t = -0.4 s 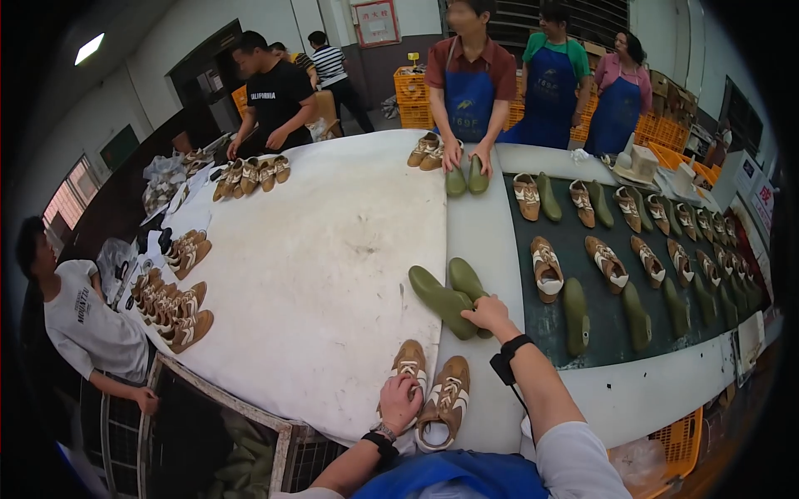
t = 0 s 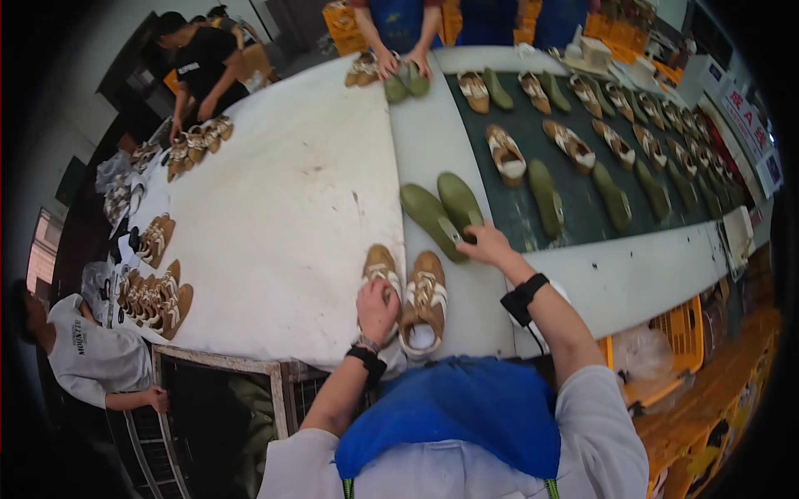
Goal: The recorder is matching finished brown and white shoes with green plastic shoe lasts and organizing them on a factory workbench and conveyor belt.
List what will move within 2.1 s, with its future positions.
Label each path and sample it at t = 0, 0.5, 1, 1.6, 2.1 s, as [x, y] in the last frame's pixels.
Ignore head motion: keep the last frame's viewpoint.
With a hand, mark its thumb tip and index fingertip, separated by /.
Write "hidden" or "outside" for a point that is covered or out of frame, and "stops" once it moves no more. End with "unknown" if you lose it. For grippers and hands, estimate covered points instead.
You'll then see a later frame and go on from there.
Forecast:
brown and white sneaker: [380, 284] [389, 299] stops
brown and white sneaker: [423, 303] [434, 304] stops
left hand: [392, 295]/[388, 289] [394, 333]/[371, 310] [394, 329]/[379, 319] stops
right hand: [460, 249]/[469, 234] [460, 347]/[450, 325] [458, 357]/[454, 343] stops

